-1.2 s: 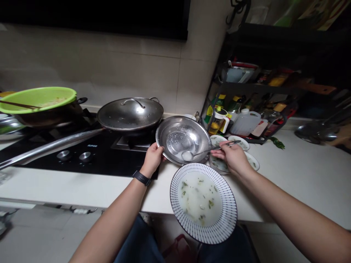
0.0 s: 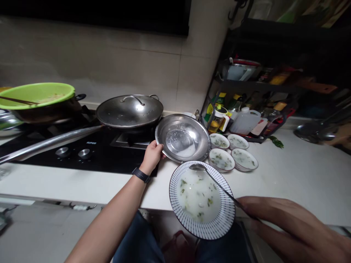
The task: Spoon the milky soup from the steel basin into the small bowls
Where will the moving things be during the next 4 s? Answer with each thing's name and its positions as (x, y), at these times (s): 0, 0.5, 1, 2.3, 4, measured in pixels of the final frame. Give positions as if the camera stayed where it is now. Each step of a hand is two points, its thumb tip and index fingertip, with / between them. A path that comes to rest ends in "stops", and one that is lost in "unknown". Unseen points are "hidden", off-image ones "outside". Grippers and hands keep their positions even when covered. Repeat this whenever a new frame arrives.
long metal spoon: (222, 188) (210, 144) (210, 147) (211, 143) (238, 170)
right hand: (253, 217)/(241, 204) (215, 146)/(211, 147) (220, 139)/(224, 140) (216, 144)/(212, 145) (252, 185)/(246, 181)

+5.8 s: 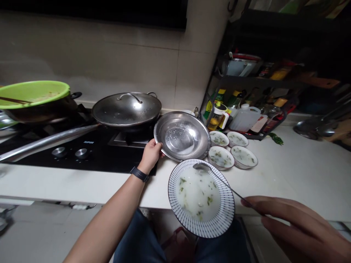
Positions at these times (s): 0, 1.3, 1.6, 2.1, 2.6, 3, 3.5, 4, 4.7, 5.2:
long metal spoon: (229, 188) (220, 140) (241, 167) (220, 154) (209, 144) (209, 146) (208, 146) (198, 142) (178, 142) (170, 144)
large blue-striped bowl: (201, 198) (201, 198) (201, 198) (201, 198) (201, 198) (201, 198) (201, 198) (201, 198) (202, 198) (216, 188)
left hand: (163, 144)/(162, 145) (164, 144)/(162, 144) (164, 144)/(161, 145) (163, 144)/(161, 145) (163, 144)/(159, 145) (164, 143)/(159, 146) (161, 147)/(156, 154) (196, 146)/(197, 149) (178, 141)/(180, 143) (169, 143)/(172, 144)
right hand: (265, 220)/(257, 211) (231, 132)/(236, 133) (257, 167)/(251, 168) (237, 167)/(232, 165) (214, 137)/(219, 139) (210, 143)/(214, 145) (212, 149)/(214, 149) (199, 144)/(202, 149) (224, 214)/(219, 210) (244, 200)/(244, 204)

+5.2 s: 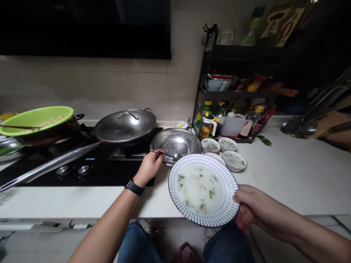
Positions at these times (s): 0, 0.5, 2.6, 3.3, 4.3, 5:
large blue-striped bowl: (203, 190) hidden (175, 132) (175, 131) (177, 129) (237, 130)

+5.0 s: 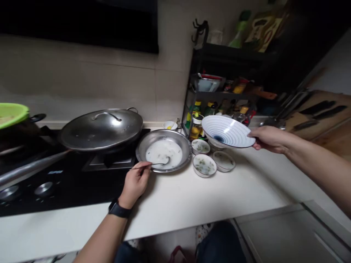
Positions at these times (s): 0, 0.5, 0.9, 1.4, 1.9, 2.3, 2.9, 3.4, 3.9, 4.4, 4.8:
large blue-striped bowl: (228, 131) (256, 149) (254, 153) (254, 153) stops
small white bowl: (224, 161) (224, 161) (224, 161) (224, 161) (222, 160) (224, 160) (209, 146) (179, 143) (173, 145) (169, 140) (168, 140)
right hand: (247, 136)/(246, 137) (272, 159)/(271, 158) (268, 162)/(269, 162) (264, 156)/(268, 162) (216, 169)/(223, 149) (218, 167)/(225, 149) (205, 157)/(208, 134) (176, 154)/(178, 133) (180, 153)/(172, 135) (172, 142)/(163, 138) (171, 146)/(160, 140)

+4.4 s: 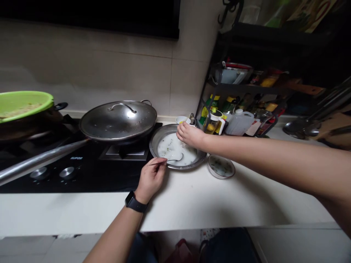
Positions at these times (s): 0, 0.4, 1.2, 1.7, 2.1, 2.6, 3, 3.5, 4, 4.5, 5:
small white bowl: (185, 135) (184, 135) (251, 161) (245, 163) (244, 163) (245, 167) stops
small white bowl: (221, 167) (221, 167) (221, 167) (221, 167) (221, 167) (218, 164) (219, 164) (213, 146) (189, 142) (188, 135) (190, 131)
right hand: (186, 138)/(176, 133) (185, 142)/(174, 135) (245, 168)/(251, 147) (238, 171)/(243, 151) (235, 174)/(241, 152) (214, 176)/(219, 152) (213, 173)/(219, 152) (208, 157)/(211, 135) (189, 152)/(188, 133) (189, 143)/(179, 132) (189, 141)/(179, 137)

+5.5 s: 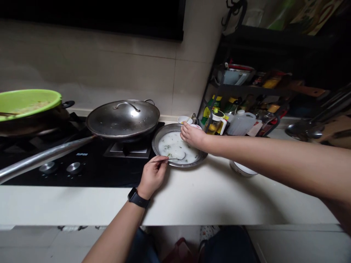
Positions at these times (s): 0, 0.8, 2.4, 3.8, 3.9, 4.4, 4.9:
small white bowl: (194, 131) (207, 130) (326, 192) stops
small white bowl: (218, 147) (218, 147) (218, 147) (218, 145) (219, 144) (201, 138) (190, 143)
right hand: (189, 143)/(176, 138) (207, 141)/(205, 120) (234, 158)/(238, 141) (215, 154)/(220, 140) (216, 153)/(220, 139) (202, 150)/(201, 130) (199, 150)/(187, 133)

